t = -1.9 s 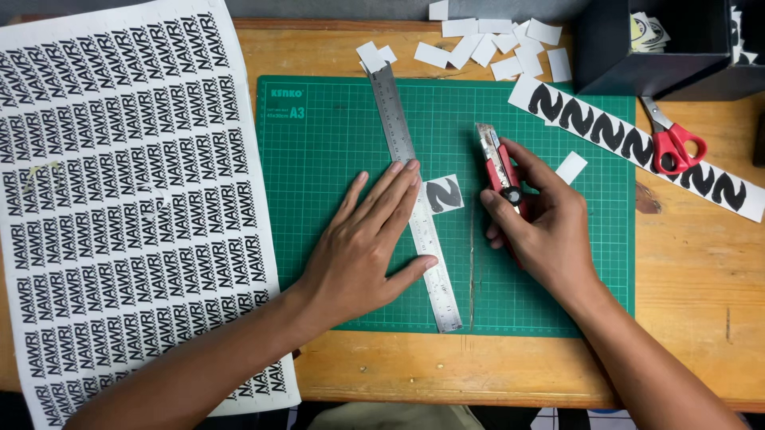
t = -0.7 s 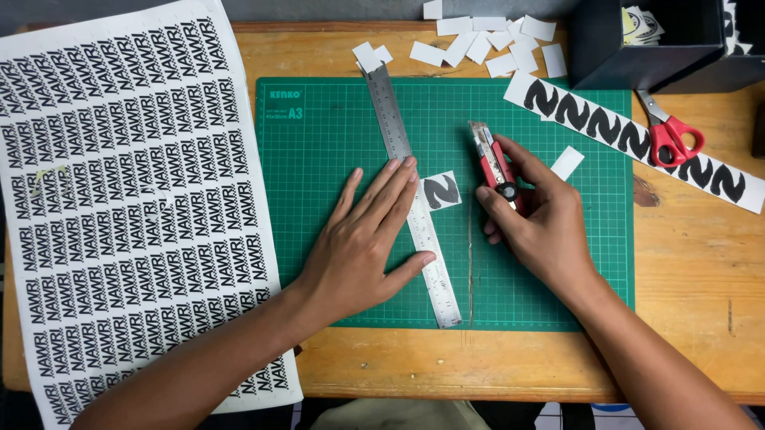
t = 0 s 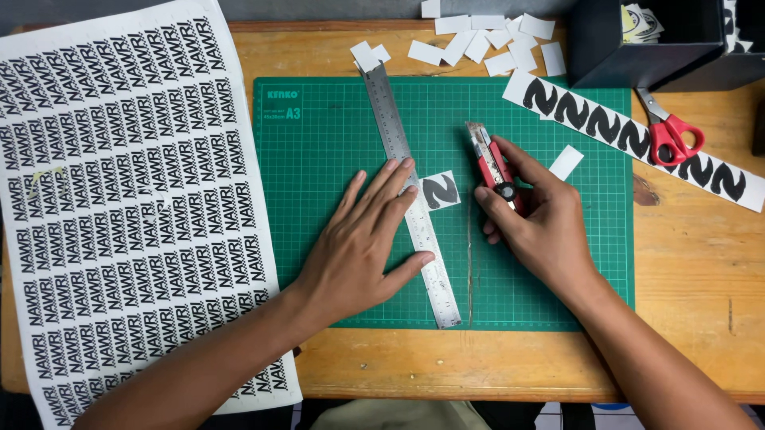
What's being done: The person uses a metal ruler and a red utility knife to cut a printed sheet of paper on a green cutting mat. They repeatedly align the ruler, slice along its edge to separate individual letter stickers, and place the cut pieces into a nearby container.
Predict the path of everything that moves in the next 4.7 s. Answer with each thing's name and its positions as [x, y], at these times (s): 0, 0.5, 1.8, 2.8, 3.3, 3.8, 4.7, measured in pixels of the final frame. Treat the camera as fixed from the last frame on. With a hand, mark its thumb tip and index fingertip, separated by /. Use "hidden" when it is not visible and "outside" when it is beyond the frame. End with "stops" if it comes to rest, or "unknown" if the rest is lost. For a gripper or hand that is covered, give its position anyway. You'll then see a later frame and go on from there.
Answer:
red utility knife: [496, 176] [496, 175] [495, 175] [497, 176] [494, 182] [451, 220] [444, 241]
right hand: [480, 191]/[490, 139] [479, 191]/[489, 139] [479, 192]/[489, 139] [479, 192]/[489, 141] [482, 208]/[487, 151] [454, 236]/[446, 186] [468, 279]/[452, 230]

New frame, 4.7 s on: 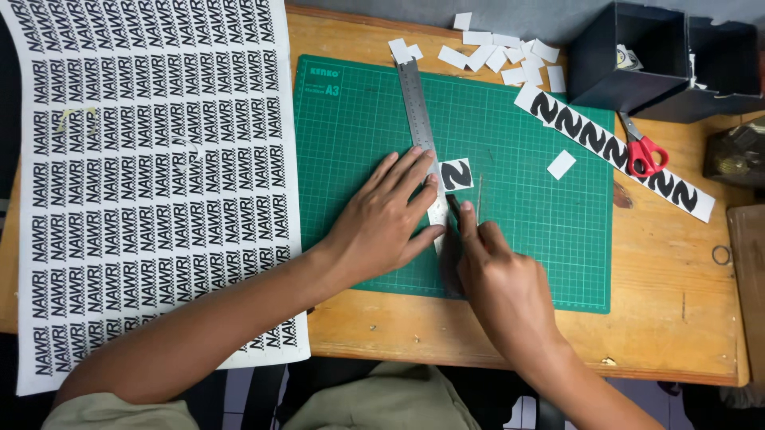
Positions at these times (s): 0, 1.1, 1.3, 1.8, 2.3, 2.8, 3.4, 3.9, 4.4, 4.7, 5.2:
red utility knife: [458, 219] [479, 215] [499, 228] [486, 214] [484, 218] [511, 178] [473, 185] [509, 196] [501, 201] [493, 205] [487, 212]
single letter N sticker: [455, 174] [455, 174] [455, 174] [458, 165] [458, 171] [458, 172] [444, 173] [462, 177] [460, 196] [460, 213] [455, 226]
small white paper offcut: hidden hidden hidden hidden hidden hidden hidden [432, 186] [441, 203] [433, 211] [432, 224]
left hand: [443, 226]/[437, 183] [443, 229]/[437, 178] [441, 228]/[437, 174] [442, 228]/[438, 171] [443, 224]/[443, 175] [446, 223]/[442, 176] [447, 224]/[442, 175] [429, 182]/[426, 188] [439, 197]/[435, 206] [437, 203]/[429, 210] [440, 203]/[440, 218]
right hand: [475, 255]/[467, 208] [476, 238]/[483, 197] [498, 248]/[499, 209] [478, 217]/[459, 170] [486, 232]/[460, 190] [480, 182]/[505, 131] [448, 188]/[463, 131] [469, 190]/[486, 133] [459, 202]/[473, 137] [449, 216]/[457, 173] [447, 217]/[447, 206]

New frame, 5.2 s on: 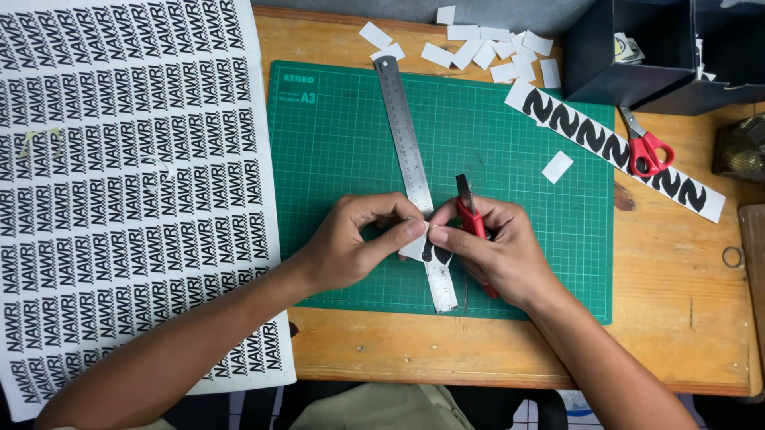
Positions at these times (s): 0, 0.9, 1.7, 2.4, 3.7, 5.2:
red utility knife: [475, 229] [477, 225] [536, 202] [528, 194] [643, 161] [551, 169]
single letter N sticker: [439, 247] [443, 228] [499, 190] [493, 180] [625, 107] hidden
small white paper offcut: [415, 245] [412, 225] [385, 187] [432, 188] hidden hidden
left hand: [421, 225]/[422, 240] [420, 218]/[419, 226] [387, 182]/[389, 190] [428, 198]/[427, 170] [608, 116]/[600, 115] [541, 183]/[544, 166]
right hand: [431, 236]/[432, 223] [435, 232]/[439, 225] [495, 190]/[499, 190] [494, 185]/[494, 182] [622, 121]/[629, 122] [526, 162]/[526, 156]

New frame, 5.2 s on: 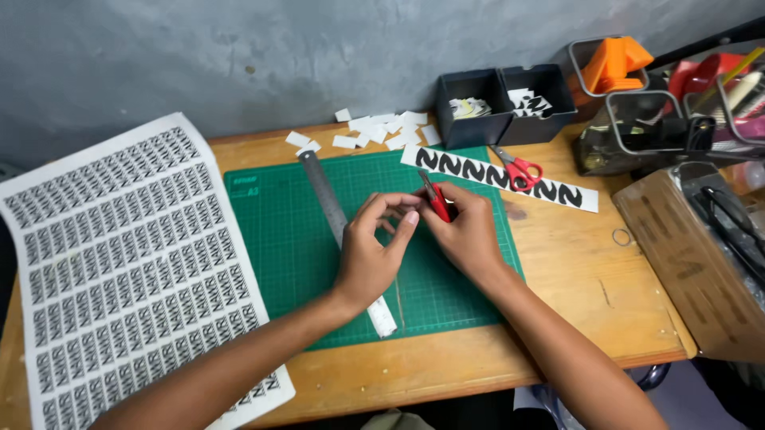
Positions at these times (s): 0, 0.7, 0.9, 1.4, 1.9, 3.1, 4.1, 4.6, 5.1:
metal ruler: [345, 240] [345, 240] [345, 240] [345, 240] [345, 240] [345, 240] [352, 238] [369, 234] [388, 232]
red utility knife: [439, 203] [299, 309] [272, 330] [230, 345] [381, 253] [516, 193] [463, 210] [416, 222] [416, 207]
paper strip of letter N stickers: [498, 178] [498, 178] [498, 178] [498, 178] [498, 178] [514, 217] [432, 222] [387, 237] [376, 241]
left hand: [416, 212]/[416, 200] [292, 345]/[249, 296] [257, 376]/[216, 317] [230, 386]/[180, 338] [384, 302]/[350, 234] [470, 190]/[475, 176] [343, 245]/[327, 190] [366, 248]/[365, 207] [389, 245]/[383, 206]
right hand: [420, 202]/[417, 198] [296, 323]/[262, 304] [272, 342]/[239, 333] [220, 360]/[205, 360] [366, 260]/[354, 234] [506, 204]/[510, 192] [461, 227]/[457, 207] [415, 235]/[405, 215] [414, 219]/[403, 197]

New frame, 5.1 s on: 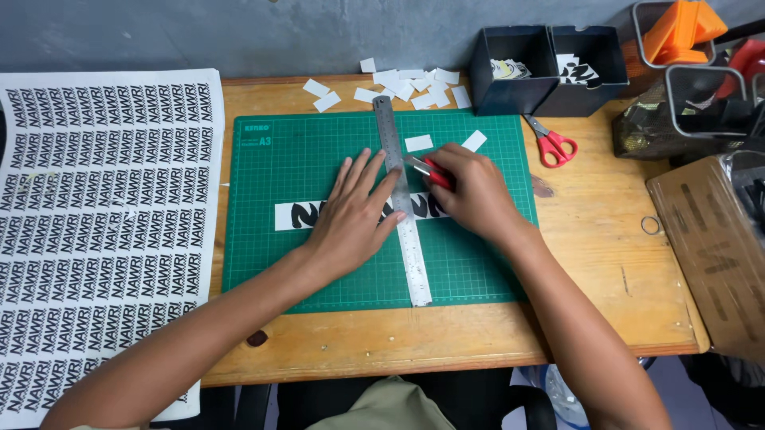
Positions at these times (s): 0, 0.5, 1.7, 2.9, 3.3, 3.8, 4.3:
metal ruler: [402, 201] [403, 201] [449, 196] [433, 221] [437, 219] [439, 217] [436, 198]
red utility knife: [434, 176] [484, 148] [505, 182] [486, 187] [485, 188] [474, 190] [467, 175]
small white paper scrap: [473, 141] [464, 118] hidden hidden hidden hidden hidden
left hand: [402, 214]/[399, 171] [405, 216]/[401, 173] [454, 215]/[447, 165] [445, 251]/[441, 181] [457, 253]/[435, 173] [460, 240]/[441, 168] [455, 214]/[438, 148]
right hand: [431, 188]/[421, 163] [484, 163]/[471, 137] [493, 209]/[502, 183] [470, 205]/[485, 180] [468, 207]/[485, 179] [453, 201]/[480, 196] [453, 181]/[476, 179]

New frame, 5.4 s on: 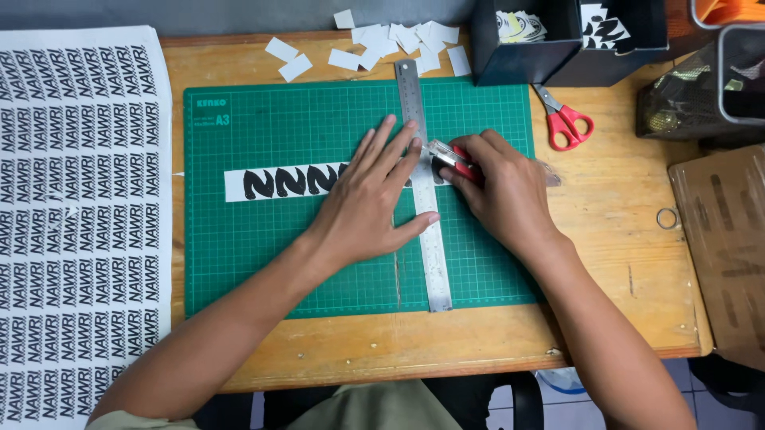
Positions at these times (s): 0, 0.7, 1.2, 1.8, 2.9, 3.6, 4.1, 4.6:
red utility knife: [459, 165] [457, 164] [454, 172] [454, 175] [469, 168] [469, 165] [496, 151] [489, 155]
right hand: [443, 170]/[455, 150] [453, 177]/[451, 144] [446, 177]/[450, 155] [451, 182]/[448, 155] [461, 180]/[462, 148] [461, 179]/[463, 147] [483, 162]/[492, 129] [479, 169]/[484, 134]

